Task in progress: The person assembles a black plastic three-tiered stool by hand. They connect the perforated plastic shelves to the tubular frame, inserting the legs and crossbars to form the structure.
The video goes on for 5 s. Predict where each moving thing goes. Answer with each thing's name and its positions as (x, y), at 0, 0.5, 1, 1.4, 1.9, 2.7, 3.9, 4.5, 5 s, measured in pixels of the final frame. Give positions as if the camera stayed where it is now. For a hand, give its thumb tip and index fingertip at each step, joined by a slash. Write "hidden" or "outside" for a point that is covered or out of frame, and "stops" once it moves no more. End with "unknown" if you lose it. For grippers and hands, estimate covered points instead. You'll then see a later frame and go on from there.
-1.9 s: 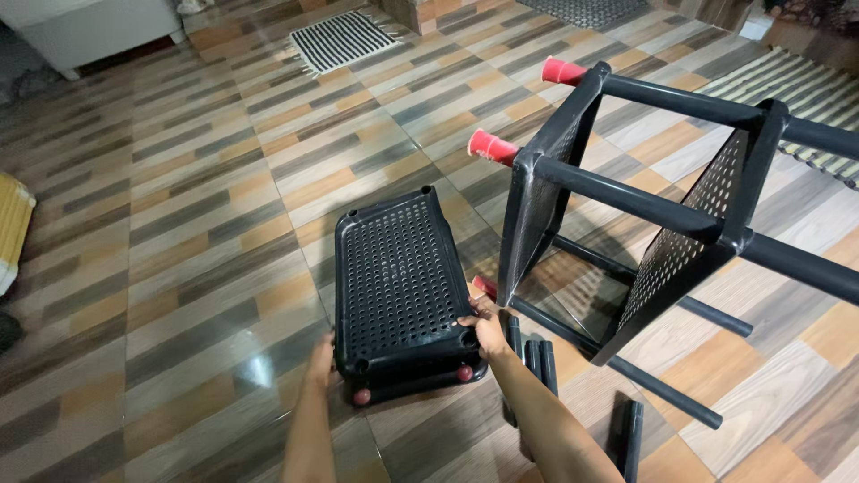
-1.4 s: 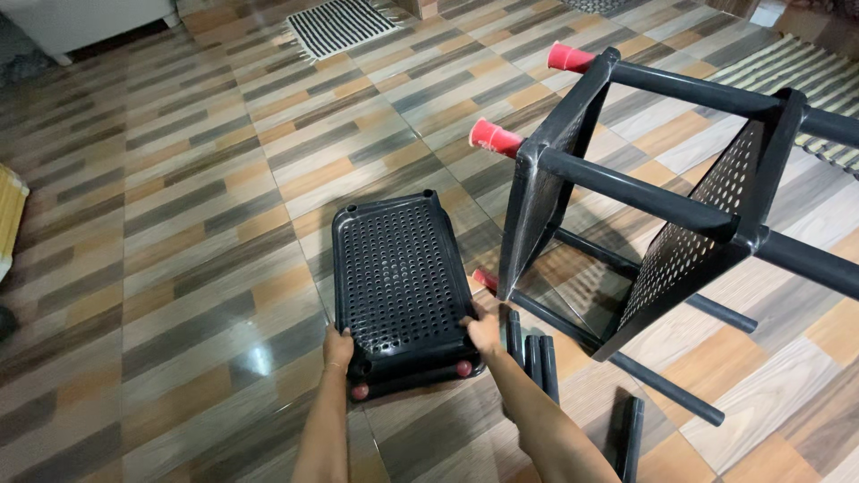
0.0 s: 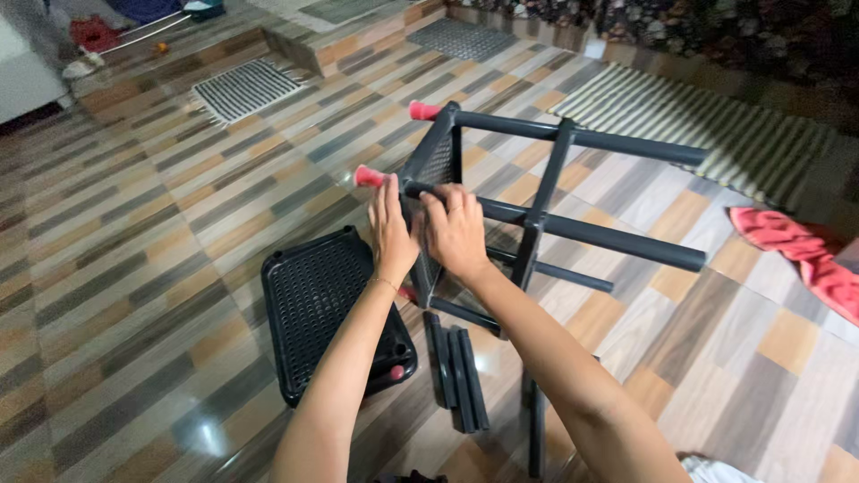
black plastic rack with red feet: (483, 221) (468, 216) (463, 212) (464, 213) (465, 213) (479, 216) (482, 207) stops
black plastic tube: (625, 243) (604, 239) (594, 241) (598, 250) (609, 254) (561, 299) (507, 370) (490, 370) (490, 370)
left hand: (420, 212)/(390, 177) (511, 235)/(512, 181) (515, 236)/(516, 210) (510, 240)/(516, 214) (511, 239)/(515, 215) (517, 237)/(533, 200) (522, 231)/(525, 176) (511, 236)/(518, 181) (528, 224)/(515, 175)
right hand: (426, 217)/(424, 192) (502, 215)/(530, 185) (516, 230)/(531, 212) (513, 233)/(531, 216) (519, 237)/(536, 220) (549, 262)/(563, 253) (487, 344)/(506, 329) (554, 255)/(566, 237) (590, 170)/(605, 139)

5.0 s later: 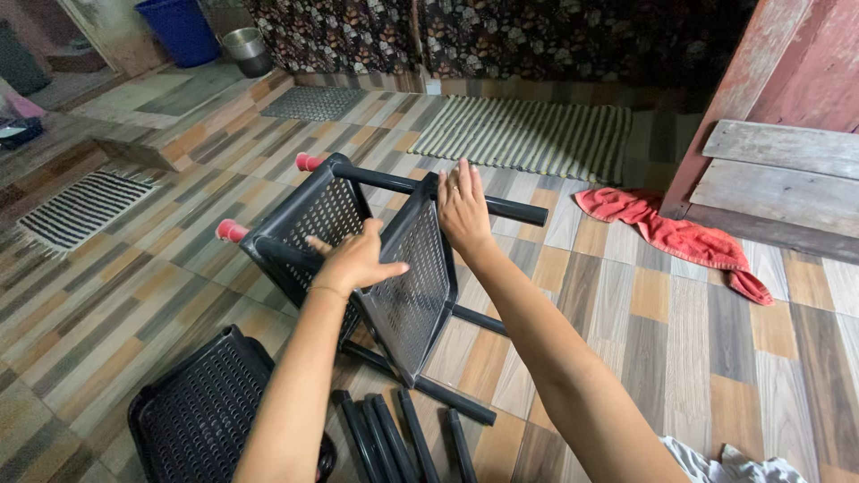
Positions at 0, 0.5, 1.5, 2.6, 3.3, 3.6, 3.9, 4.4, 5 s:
black plastic rack with red feet: (362, 258) (366, 257) (364, 254) (361, 247) (363, 247) (362, 247) (365, 250) (371, 244) (375, 246)
black plastic tube: (499, 207) (501, 210) (497, 219) (461, 276) (430, 375) (446, 368) stops
black plastic tube: (481, 319) (481, 319) (481, 319) (481, 319) (481, 319) (481, 319) (481, 319) (506, 316) (536, 307)
left hand: (402, 271)/(375, 225) (405, 223)/(408, 186) (396, 224)/(410, 187) (402, 230)/(407, 186) (400, 227)/(406, 184) (400, 229)/(403, 188) (407, 223)/(389, 213) (396, 207)/(371, 195) (344, 177)/(324, 143)
right hand: (444, 198)/(446, 168) (446, 202)/(438, 173) (432, 211)/(441, 176) (446, 280)/(446, 285) (416, 381)/(426, 373) (418, 377)/(425, 357) (430, 381)/(437, 361) (460, 342)/(473, 319) (489, 297)/(485, 283)

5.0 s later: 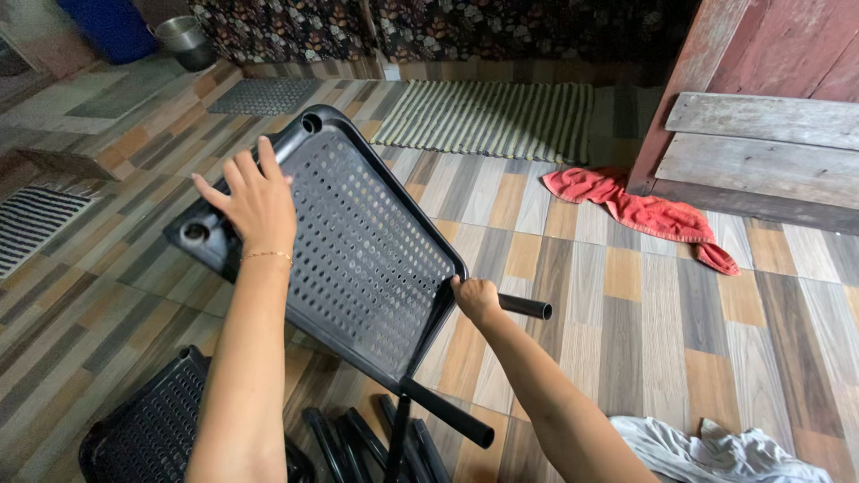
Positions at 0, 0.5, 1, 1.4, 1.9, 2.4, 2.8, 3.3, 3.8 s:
black plastic rack with red feet: (336, 248) (350, 222) (364, 221) (380, 241) (376, 235) (381, 234) stops
black plastic tube: (448, 412) (448, 412) (448, 412) (448, 412) (448, 412) (355, 260) stops
black plastic tube: (507, 303) (492, 227) (478, 213) (467, 185) (426, 190) stops
left hand: (289, 177)/(261, 142) (354, 300)/(385, 270) (364, 339)/(394, 292) (393, 328)/(402, 287) (402, 328)/(391, 263) (397, 309)/(398, 265) (398, 320)/(399, 269) (397, 320)/(388, 271) (398, 304)/(395, 265)
right hand: (462, 289)/(457, 275) (472, 251)/(477, 250) (459, 250)/(470, 246) (465, 244)/(474, 233) (386, 293)/(368, 265) (336, 278)/(352, 270) (349, 273)/(355, 272) (345, 276)/(356, 270) (346, 273)/(366, 272)

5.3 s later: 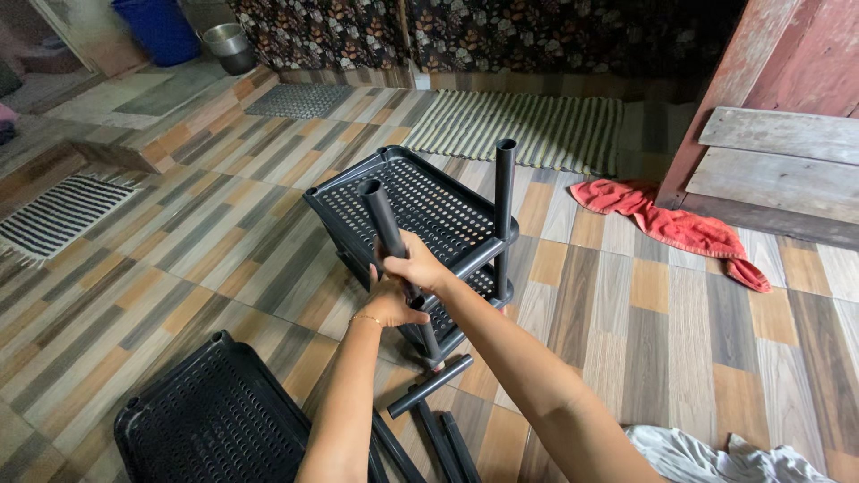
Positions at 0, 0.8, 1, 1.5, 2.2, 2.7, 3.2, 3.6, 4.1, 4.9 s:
black plastic tube: (389, 235) (455, 322) (464, 357) (467, 394) (512, 371) stops
black plastic tube: (503, 190) (503, 190) (503, 190) (503, 190) (503, 190) (483, 200) (491, 207) (489, 207) (490, 206) (557, 235)
left hand: (428, 324)/(413, 275) (414, 301)/(408, 259) (411, 299)/(406, 258) (413, 299)/(408, 258) (412, 298)/(407, 259) (392, 310)/(395, 270) (412, 306)/(402, 271) (448, 286)/(431, 256) stops
right hand: (384, 262)/(378, 250) (447, 332)/(435, 331) (449, 366)/(452, 364) (457, 410)/(468, 394) (474, 289)/(490, 272) (465, 240)/(493, 207) (466, 235)/(478, 239) (465, 234)/(471, 241) (461, 235)/(468, 241) (524, 246)/(531, 258)

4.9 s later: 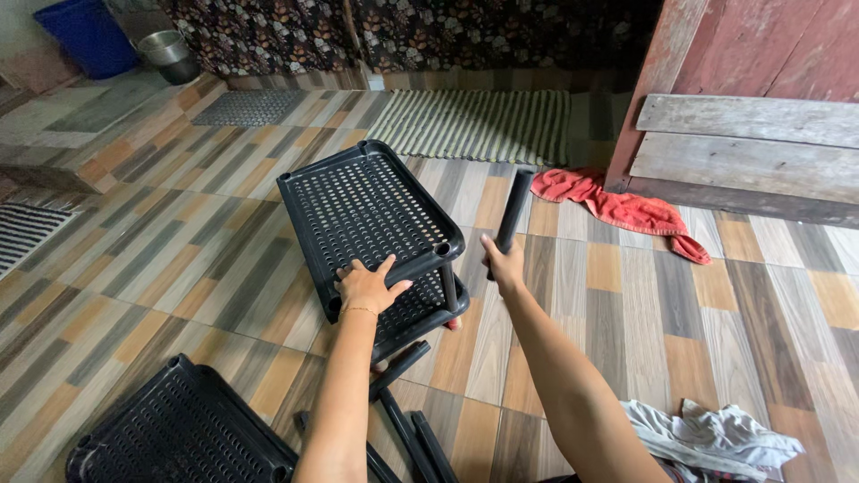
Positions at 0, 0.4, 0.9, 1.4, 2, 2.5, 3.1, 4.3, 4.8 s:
black plastic tube: (399, 368) (399, 368) (399, 368) (399, 368) (399, 368) (399, 368) (399, 368) (386, 398) (390, 401)
black plastic tube: (444, 358) (444, 358) (444, 358) (544, 340) (543, 341) (497, 357) (462, 399) (415, 416) (415, 413)
black plastic tube: (509, 224) (503, 320) (486, 356) (488, 358) (488, 358) (480, 359) (448, 388) (404, 411) (402, 411)
left hand: (410, 283)/(391, 256) (410, 284)/(391, 258) (411, 287)/(390, 258) (398, 299)/(390, 258) (434, 305)/(422, 277) (474, 365)/(462, 346) (457, 405)/(454, 392) (381, 429)/(377, 420) (397, 439)/(377, 420)
right hand: (482, 237)/(491, 248) (501, 338)/(518, 330) (491, 371)/(510, 357) (515, 344)/(526, 326) (523, 355)/(540, 326) (501, 381)/(506, 347) (458, 433)/(464, 430) (411, 437)/(424, 423) (401, 420)/(411, 414)

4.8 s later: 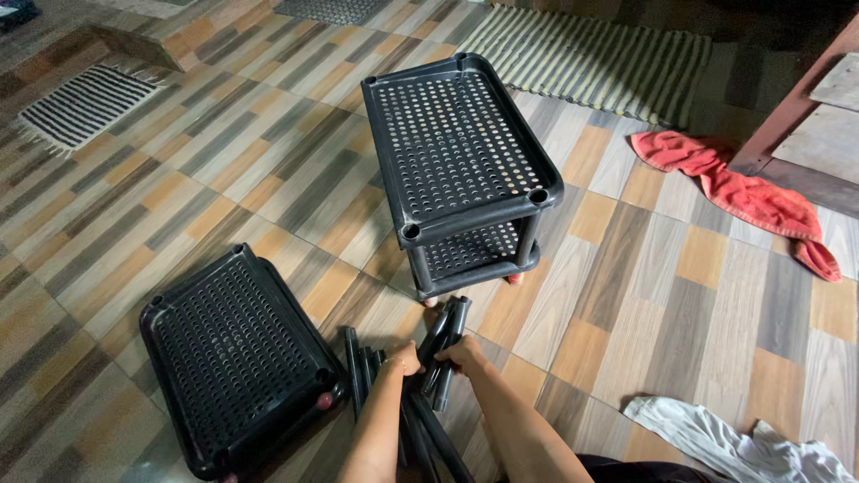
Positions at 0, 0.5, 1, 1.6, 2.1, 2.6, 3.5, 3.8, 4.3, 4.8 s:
black plastic rack with red feet: (460, 164) (460, 164) (460, 164) (460, 164) (460, 164) (460, 164) (460, 164) (460, 164) (461, 171) (535, 172)
black plastic tube: (432, 338) (423, 348) (403, 347) (373, 324) (371, 319) (372, 316) (365, 311) stops
black plastic tube: (451, 354) (448, 363) (433, 368) (410, 337) (396, 324) (394, 318) (409, 330) stops
black plastic tube: (439, 349) (435, 354) (419, 362) (393, 327) (384, 315) stops
left hand: (426, 371)/(410, 348) (420, 378)/(418, 353) (402, 382)/(415, 362) (393, 351)/(395, 333) (394, 333)/(386, 318) (398, 325)/(373, 324) (404, 286)/(380, 268) (427, 261)/(398, 250) (419, 255)/(402, 254) (474, 241)/(461, 221)
right hand: (433, 355)/(444, 352) (437, 366)/(438, 345) (415, 367)/(416, 352) (399, 338)/(400, 321) (382, 324)/(401, 304) (391, 319)/(405, 291) (485, 281)/(487, 272) (520, 233)/(545, 204) (519, 227)/(508, 198) (590, 244)/(588, 229)

